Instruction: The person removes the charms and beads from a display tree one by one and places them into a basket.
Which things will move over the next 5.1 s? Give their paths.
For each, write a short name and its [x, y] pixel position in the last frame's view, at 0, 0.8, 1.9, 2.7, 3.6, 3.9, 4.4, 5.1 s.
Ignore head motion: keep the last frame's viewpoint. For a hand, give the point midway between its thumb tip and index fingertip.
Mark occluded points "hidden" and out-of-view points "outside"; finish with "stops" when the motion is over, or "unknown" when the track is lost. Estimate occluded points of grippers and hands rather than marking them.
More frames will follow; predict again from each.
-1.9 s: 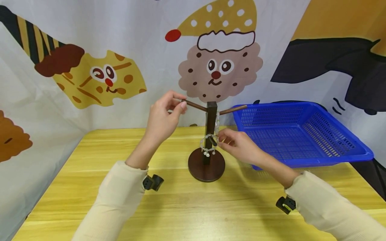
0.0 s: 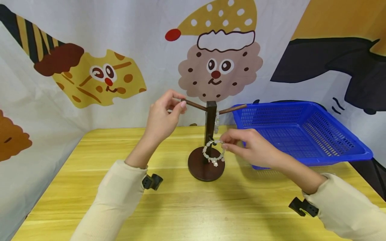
pale beaded bracelet with small charms: [213, 152] [226, 154] [266, 142] [261, 154] stops
right hand: [224, 147] [234, 148] [277, 137] [282, 146] [268, 141] [262, 137] [252, 124] [243, 108]

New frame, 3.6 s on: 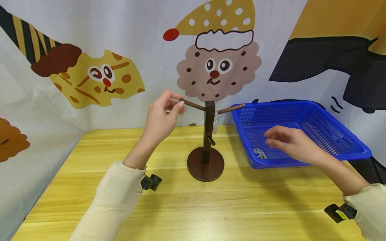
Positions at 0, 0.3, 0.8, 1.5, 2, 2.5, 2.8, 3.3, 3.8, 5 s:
left hand: [185, 101] [185, 101] [185, 101] [185, 101] [186, 100] [195, 122] [209, 138] [219, 144] [213, 144] [192, 130]
right hand: [267, 141] [261, 137] [251, 124] [242, 108] [243, 107] [243, 107] [243, 108] [243, 108] [244, 114] [235, 135]

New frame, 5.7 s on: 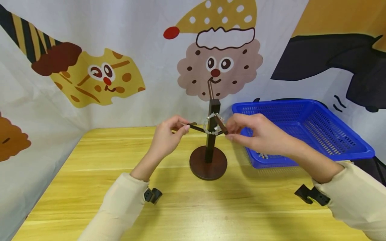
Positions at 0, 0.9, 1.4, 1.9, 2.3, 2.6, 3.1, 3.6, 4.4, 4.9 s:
clear beaded bracelet with crystal pendant: [214, 125] [214, 124] [214, 125] [214, 125] [217, 129] [218, 132] [221, 137] [223, 141] [241, 141] [264, 138]
right hand: [229, 137] [225, 122] [223, 123] [224, 124] [227, 127] [230, 130] [232, 136] [235, 137] [251, 139] [274, 136]

